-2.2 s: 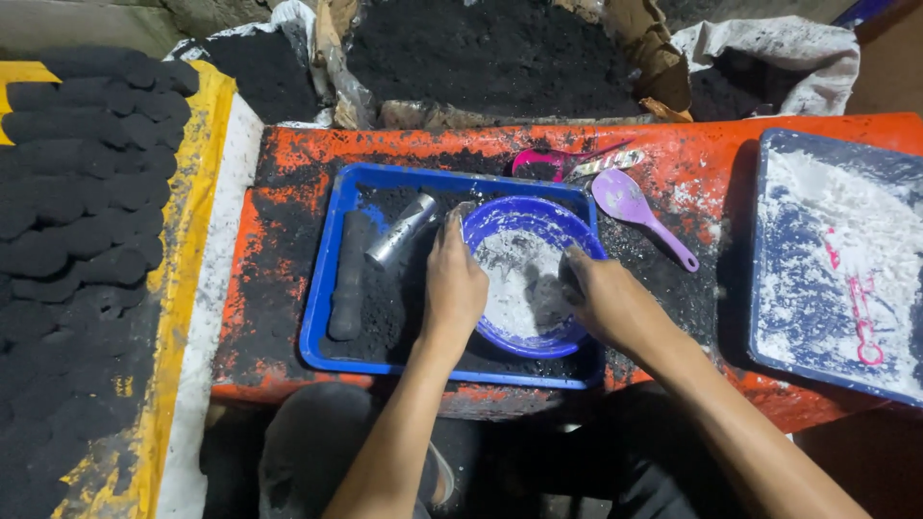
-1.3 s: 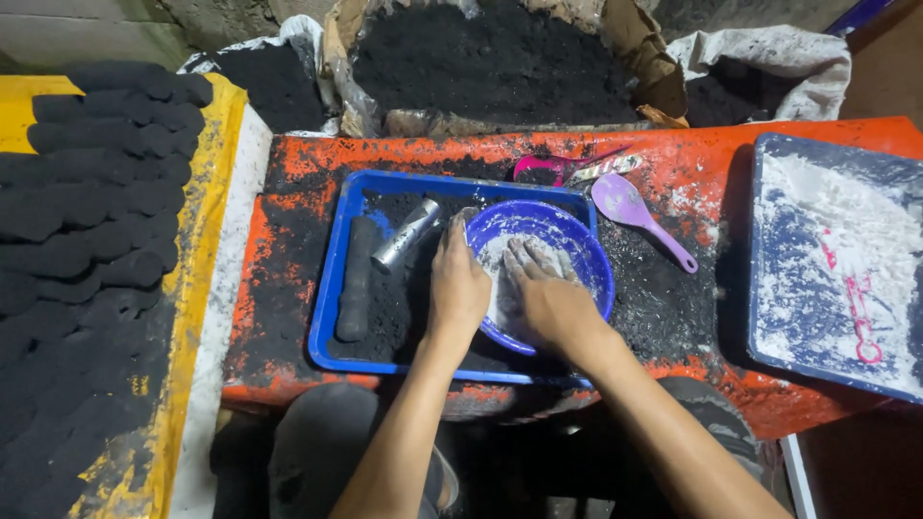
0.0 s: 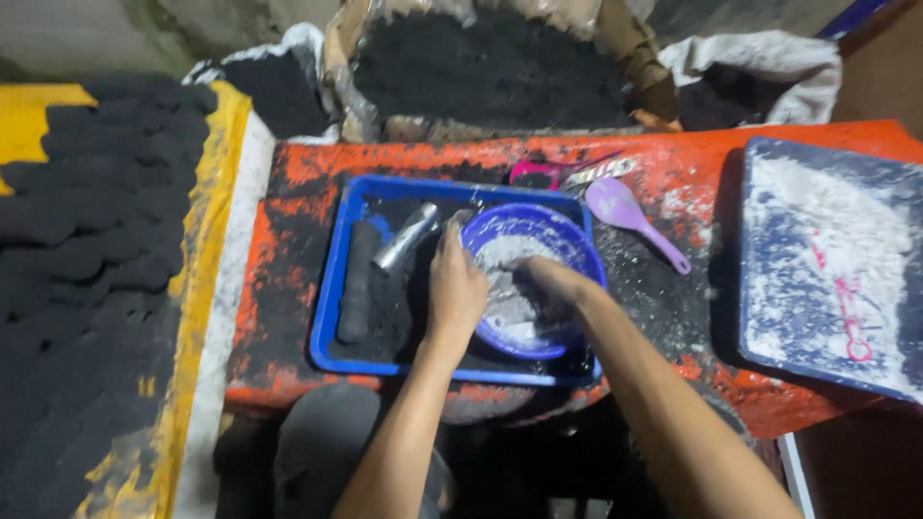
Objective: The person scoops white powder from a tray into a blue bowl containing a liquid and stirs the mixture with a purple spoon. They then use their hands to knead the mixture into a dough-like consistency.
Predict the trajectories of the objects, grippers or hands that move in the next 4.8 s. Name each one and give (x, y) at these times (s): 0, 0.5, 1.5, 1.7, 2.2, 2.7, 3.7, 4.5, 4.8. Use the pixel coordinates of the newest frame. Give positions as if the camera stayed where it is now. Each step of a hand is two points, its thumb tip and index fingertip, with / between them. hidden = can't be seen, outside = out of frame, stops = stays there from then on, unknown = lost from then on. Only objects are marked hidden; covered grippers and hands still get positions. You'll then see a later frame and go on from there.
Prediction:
right hand: (505, 266)/(513, 285) (503, 265)/(507, 281) (499, 257)/(507, 273) (506, 300)/(480, 261) (491, 315)/(486, 275) (480, 316)/(478, 272) (535, 247)/(530, 260) (526, 277)/(550, 287) (525, 298)/(536, 286)

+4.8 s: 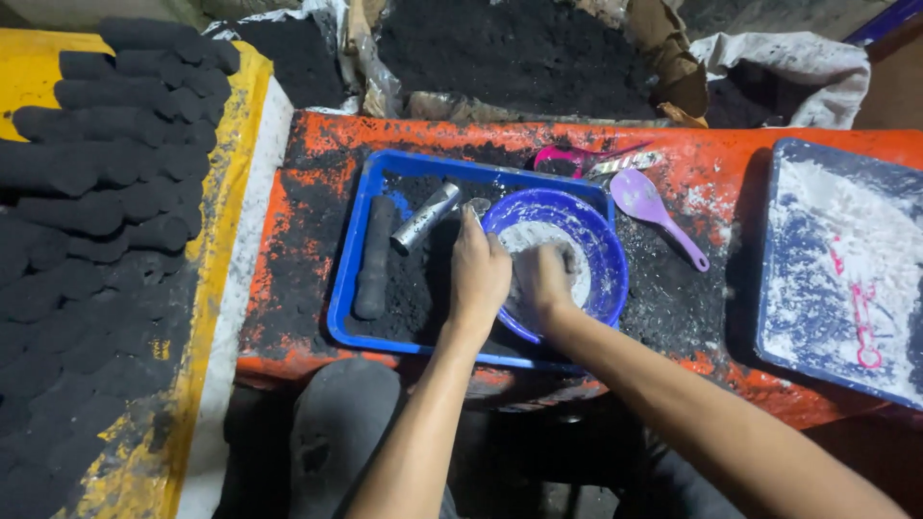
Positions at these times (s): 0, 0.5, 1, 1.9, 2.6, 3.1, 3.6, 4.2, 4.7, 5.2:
left hand: (487, 238)/(468, 207) (487, 237)/(462, 208) (486, 238)/(460, 210) (586, 221)/(568, 219) (603, 263)/(601, 236) (585, 310)/(567, 265) (588, 306)/(564, 265) (578, 307)/(558, 268) stops
right hand: (541, 286)/(552, 274) (520, 277)/(512, 263) (538, 265)/(500, 240) (630, 226)/(628, 214) (641, 224)/(642, 216) (642, 220)/(633, 214) (649, 220)/(629, 217) (655, 220)/(620, 223) (651, 221)/(617, 223) (639, 221)/(621, 217)

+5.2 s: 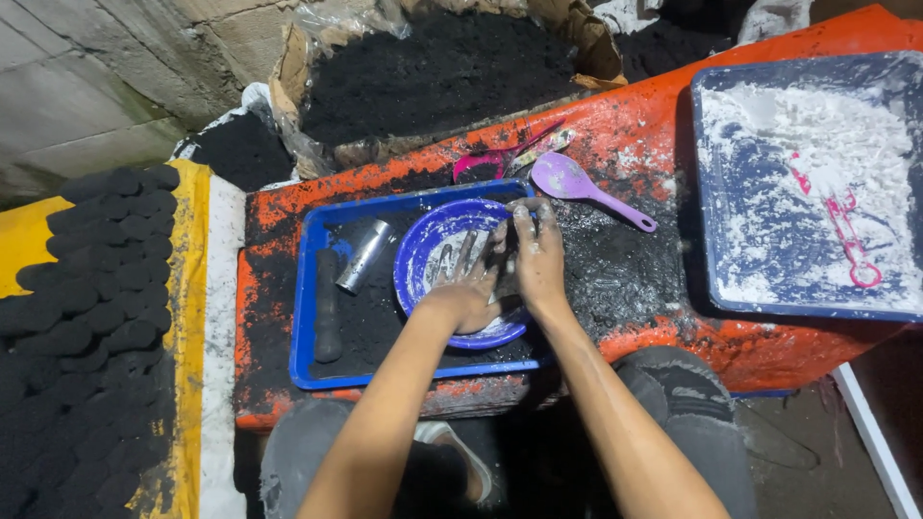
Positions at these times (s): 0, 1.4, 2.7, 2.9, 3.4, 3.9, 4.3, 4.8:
left hand: (503, 304)/(493, 274) (470, 222)/(466, 206) (495, 309)/(483, 264) stops

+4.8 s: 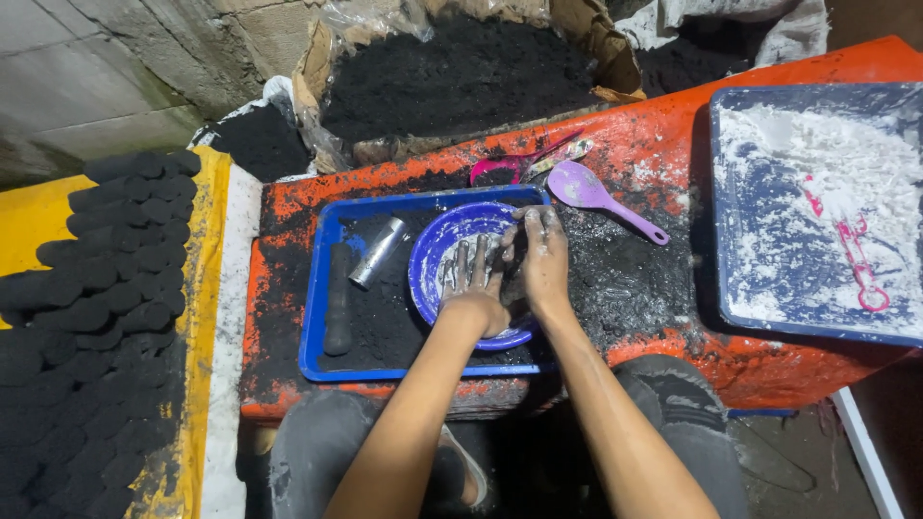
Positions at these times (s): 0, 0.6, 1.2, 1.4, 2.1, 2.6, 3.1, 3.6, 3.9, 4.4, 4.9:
left hand: (500, 313)/(496, 262) (502, 313)/(498, 263) (499, 311)/(498, 267) (498, 311)/(498, 264) (498, 308)/(500, 267) (500, 307)/(500, 264) (517, 297)/(502, 276) (501, 256)/(489, 232) (500, 315)/(491, 305) (516, 312)/(501, 301) (490, 234)/(483, 228)
right hand: (539, 213)/(521, 218) (541, 210)/(523, 216) (546, 213)/(528, 216) (544, 212)/(526, 216) (547, 214)/(535, 213) (546, 215)/(534, 214) (539, 214)/(527, 216) (543, 212)/(529, 212) (552, 213)/(540, 214) (545, 211)/(533, 212) (568, 210)/(557, 210)

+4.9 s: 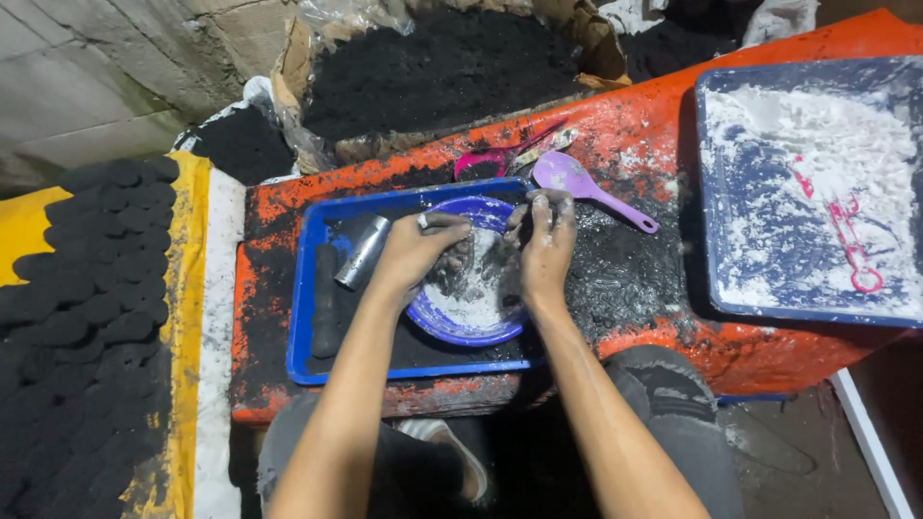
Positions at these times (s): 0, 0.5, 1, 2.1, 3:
left hand: (472, 227)/(466, 221) (508, 235)/(485, 261) (499, 286)/(483, 249) (487, 317)/(488, 275) (488, 313)/(489, 279)
right hand: (552, 200)/(541, 199) (556, 199)/(546, 198) (554, 194)/(543, 194) (535, 207)/(523, 209) (520, 209)/(506, 212)

